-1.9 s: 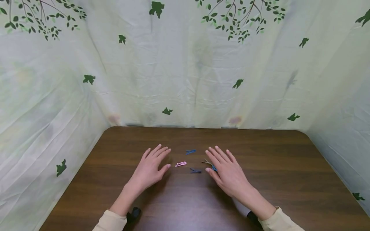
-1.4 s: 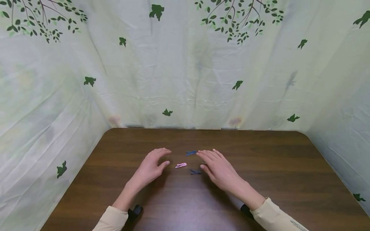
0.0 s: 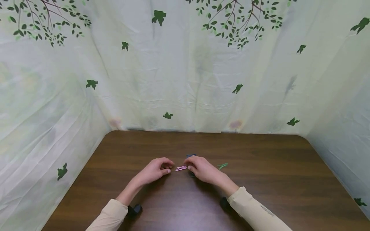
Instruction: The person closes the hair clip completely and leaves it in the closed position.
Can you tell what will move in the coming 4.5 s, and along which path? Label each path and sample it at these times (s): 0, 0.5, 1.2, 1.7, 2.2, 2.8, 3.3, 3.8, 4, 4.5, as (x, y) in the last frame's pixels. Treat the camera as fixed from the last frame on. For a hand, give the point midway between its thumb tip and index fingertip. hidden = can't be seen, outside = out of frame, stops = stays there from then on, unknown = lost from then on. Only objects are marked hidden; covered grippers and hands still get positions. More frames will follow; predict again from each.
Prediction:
pink snap hair clip: (182, 168) (182, 168) (181, 169) (181, 169) (183, 168) (188, 165) (194, 166) (199, 169) (199, 170) (198, 175)
left hand: (167, 168) (168, 168) (169, 168) (169, 169) (170, 167) (172, 165) (178, 167) (181, 170) (182, 172) (187, 177)
right hand: (181, 165) (179, 165) (178, 168) (178, 169) (180, 168) (185, 166) (191, 167) (197, 170) (197, 172) (198, 177)

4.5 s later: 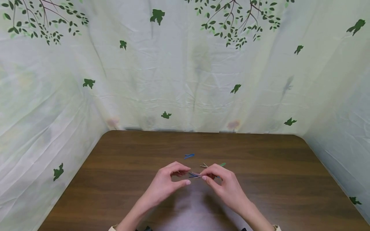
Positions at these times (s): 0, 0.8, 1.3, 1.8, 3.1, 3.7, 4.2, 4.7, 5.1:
pink snap hair clip: (197, 175) (197, 180) (197, 178) (197, 176) (191, 174) (185, 174) (181, 177) (178, 180) (176, 181)
left hand: (186, 177) (191, 179) (190, 179) (190, 178) (183, 175) (176, 174) (172, 177) (169, 180) (167, 181)
right hand: (196, 177) (195, 181) (195, 178) (194, 176) (188, 174) (183, 175) (179, 179) (176, 181) (174, 183)

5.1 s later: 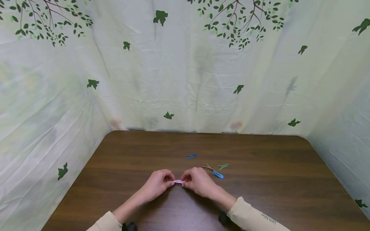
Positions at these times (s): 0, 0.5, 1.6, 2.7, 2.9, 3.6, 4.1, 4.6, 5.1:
left hand: (169, 182) (169, 184) (170, 181) (179, 174) (180, 174) (180, 174) (179, 174) (180, 174) (181, 170)
right hand: (176, 183) (176, 185) (185, 181) (195, 176) (195, 175) (193, 176) (194, 176) (196, 174) (197, 171)

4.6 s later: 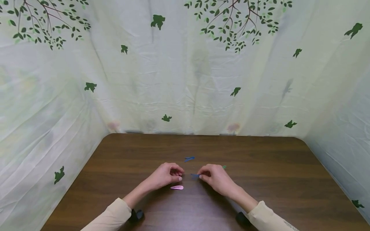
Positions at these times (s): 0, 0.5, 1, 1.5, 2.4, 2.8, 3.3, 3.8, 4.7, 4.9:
left hand: (178, 176) (179, 173) (179, 173) (185, 174) (190, 181) (189, 180) stops

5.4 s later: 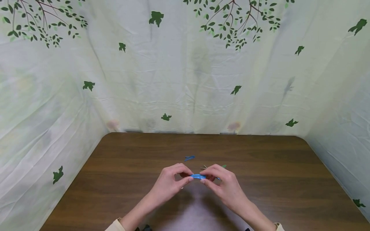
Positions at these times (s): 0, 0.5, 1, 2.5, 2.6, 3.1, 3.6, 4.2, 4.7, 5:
blue snap hair clip: (198, 176) (196, 177) (195, 181) (194, 187) stops
left hand: (189, 179) (185, 179) (184, 182) (184, 188) (184, 187) (184, 187) (184, 184) (185, 175) (188, 171) unknown
right hand: (195, 179) (192, 179) (192, 183) (192, 187) (192, 187) (192, 188) (195, 187) (206, 178) (206, 171) (204, 169)

